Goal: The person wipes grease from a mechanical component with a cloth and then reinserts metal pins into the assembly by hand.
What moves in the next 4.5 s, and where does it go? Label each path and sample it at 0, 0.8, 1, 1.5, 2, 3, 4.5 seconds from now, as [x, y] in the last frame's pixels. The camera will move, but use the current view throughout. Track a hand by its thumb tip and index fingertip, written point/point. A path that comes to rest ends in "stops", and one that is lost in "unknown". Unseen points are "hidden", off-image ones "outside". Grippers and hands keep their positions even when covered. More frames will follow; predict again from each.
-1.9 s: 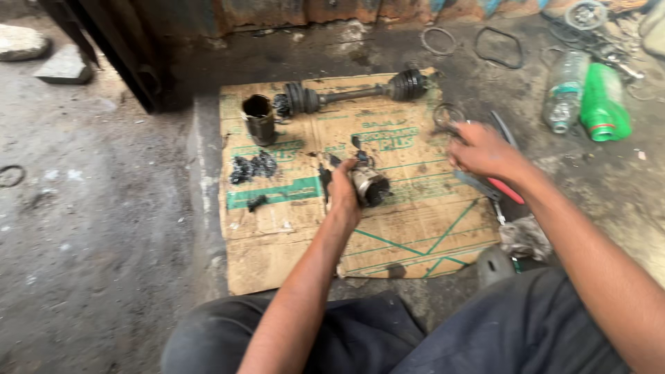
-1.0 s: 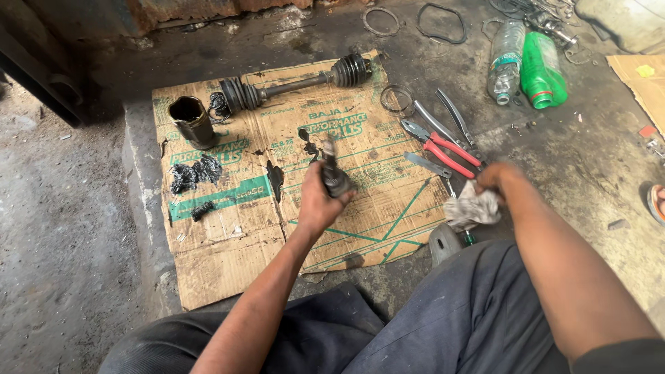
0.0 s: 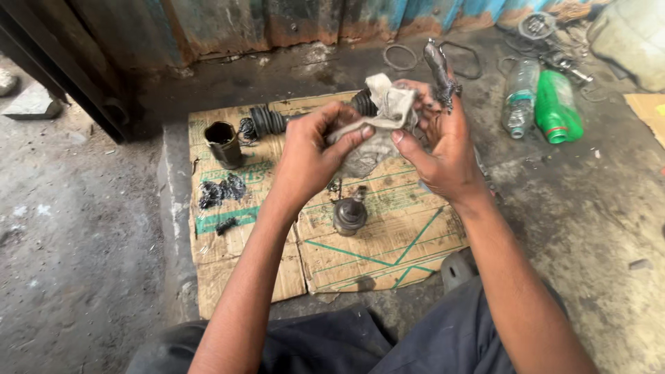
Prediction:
dirty white cloth: [378, 125] [345, 179] [341, 203] [365, 245] [376, 235] [300, 214] [320, 195]
left hand: [366, 132]/[357, 122] [288, 165]/[288, 148] [294, 154]/[288, 146] [352, 209]/[333, 196] [367, 232]/[373, 218] [281, 192]/[291, 188] [329, 194]/[323, 187]
right hand: [392, 130]/[432, 52] [405, 153]/[418, 114] [388, 181]/[373, 137] [386, 186]/[389, 128] [388, 158]/[402, 116] [323, 230]/[308, 197] [371, 177]/[336, 150]

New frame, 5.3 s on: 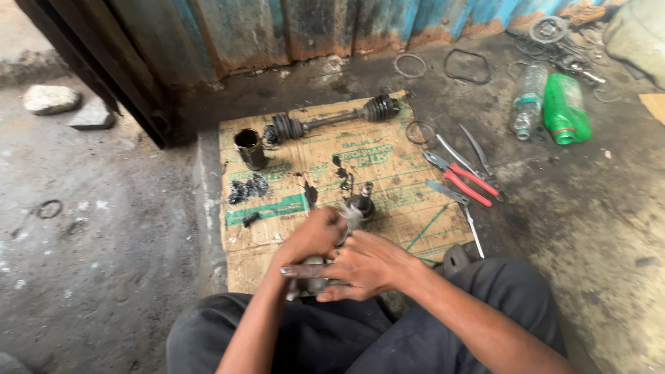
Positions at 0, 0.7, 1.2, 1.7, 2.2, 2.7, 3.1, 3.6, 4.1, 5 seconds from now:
dirty white cloth: [330, 249] [350, 232] [334, 228] [370, 273] [336, 211] [342, 228] [337, 218] [300, 192] [351, 181] [262, 182]
left hand: [342, 220]/[336, 226] [356, 238]/[358, 232] [332, 202]/[345, 223] [348, 222]/[371, 216] [340, 203]/[338, 214] [335, 178]/[344, 173] [336, 171]/[335, 167] [266, 158]/[296, 155] [377, 191]/[355, 158] [207, 157]/[249, 170]
right hand: [320, 303]/[288, 271] [352, 280]/[353, 260] [318, 307]/[332, 288] [407, 168]/[364, 164] [344, 180]/[326, 173] [378, 134]/[344, 126] [371, 127]/[336, 122] [292, 201]/[287, 158] [380, 127]/[371, 143] [307, 155]/[259, 174]

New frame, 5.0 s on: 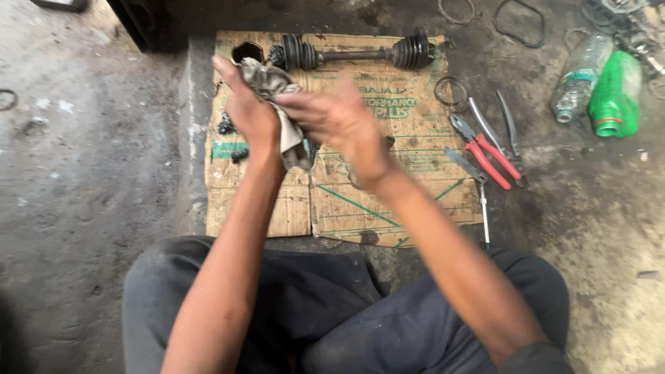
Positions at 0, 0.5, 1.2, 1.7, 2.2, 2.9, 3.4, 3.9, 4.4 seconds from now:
dirty white cloth: [281, 109] [383, 194] [295, 110] [390, 158] [247, 64] [339, 141] [374, 65] [302, 116] [384, 127]
left hand: [218, 63]/[267, 91] [352, 129]/[380, 120] [235, 73]/[285, 64] [369, 132]/[377, 126] [214, 43]/[234, 46] [323, 91]/[327, 125] [346, 84]/[341, 82] [268, 62]/[291, 63] [333, 77]/[402, 91]
right hand: [356, 81]/[283, 97] [451, 58]/[385, 24] [404, 86]/[328, 63] [454, 83]/[398, 50] [387, 88]/[316, 73] [371, 124]/[396, 38] [435, 65]/[365, 50] [342, 149]/[320, 96] [357, 106]/[373, 96]

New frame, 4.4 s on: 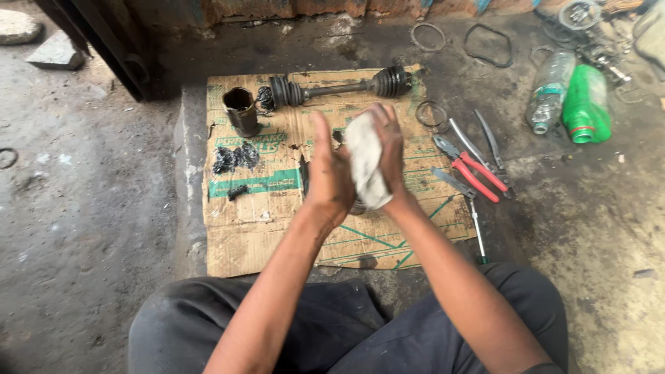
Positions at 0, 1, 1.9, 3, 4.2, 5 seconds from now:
metal CV joint housing with splined shaft: [357, 205] hidden [363, 188] [353, 173] [319, 164] [312, 164]
dirty white cloth: [367, 158] [386, 123] [483, 213] [493, 229] stops
flat grey metal blade: [452, 182] [452, 182] [452, 182] [439, 149] [365, 165] [338, 179]
left hand: [315, 115]/[382, 119] [372, 182]/[382, 132] [365, 216]/[354, 169] [363, 189]/[348, 174] [303, 138]/[319, 155] [296, 135]/[308, 154]
right hand: [342, 138]/[355, 127] [377, 107]/[377, 88] [464, 160]/[462, 158] [437, 160]/[440, 152] [364, 185]/[343, 162] [330, 196]/[328, 180]

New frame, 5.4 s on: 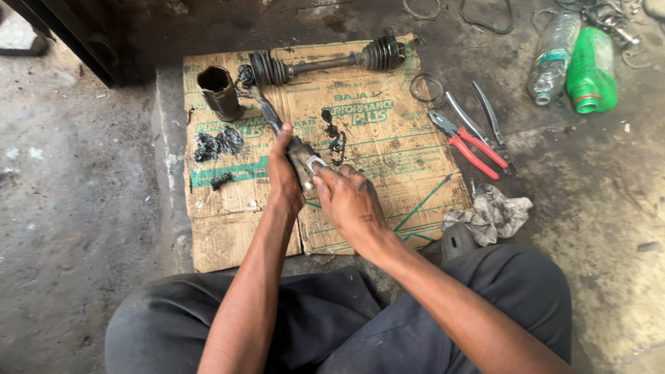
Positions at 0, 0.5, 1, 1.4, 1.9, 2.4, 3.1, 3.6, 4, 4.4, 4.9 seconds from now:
flat grey metal blade: [314, 162] [315, 165] [315, 159] [318, 161] [318, 173] [319, 171] [331, 185] [335, 186] [341, 192] [332, 187] [329, 186]
left hand: [286, 124]/[300, 141] [288, 123]/[297, 140] [286, 126]/[302, 142] [286, 125]/[303, 145] [255, 130]/[301, 143] [256, 133]/[295, 139] [267, 134]/[307, 146] [258, 135]/[303, 146] [265, 139]/[305, 148] [264, 135]/[304, 145] [253, 136]/[299, 143]
right hand: [319, 182]/[318, 170] [320, 181]/[320, 170] [322, 178]/[321, 173] [321, 176]/[319, 172] [320, 183]/[322, 177] [325, 183]/[324, 181] [318, 182]/[319, 174] [324, 191]/[325, 189] [322, 191]/[325, 186] [320, 187]/[321, 184] [314, 187]/[314, 183]

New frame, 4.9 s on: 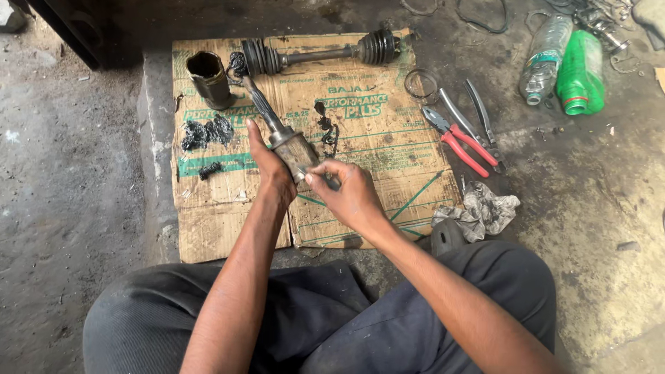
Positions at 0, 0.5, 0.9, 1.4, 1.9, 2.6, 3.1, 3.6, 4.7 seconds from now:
metal CV joint housing with splined shaft: [291, 149] [288, 148] [287, 141] [324, 165] [323, 171] [328, 169] [322, 170] [314, 167] [316, 163]
flat grey metal blade: [324, 179] [325, 169] [381, 142] [370, 141] [337, 158] [343, 157] [332, 161] [331, 163] [330, 183]
left hand: [248, 126]/[294, 135] [245, 120]/[280, 128] [254, 130]/[289, 133] [304, 136]/[311, 172] [319, 141]/[313, 172] [327, 146]/[295, 164] [318, 157]/[301, 157] [312, 167]/[298, 159] [326, 193]/[301, 154]
right hand: [309, 179]/[310, 176] [302, 166]/[304, 164] [372, 147]/[387, 143] [363, 147]/[378, 139] [325, 172]/[344, 181] [336, 168]/[349, 174] [326, 175]/[336, 170] [331, 170]/[335, 169] [333, 189]/[335, 182]

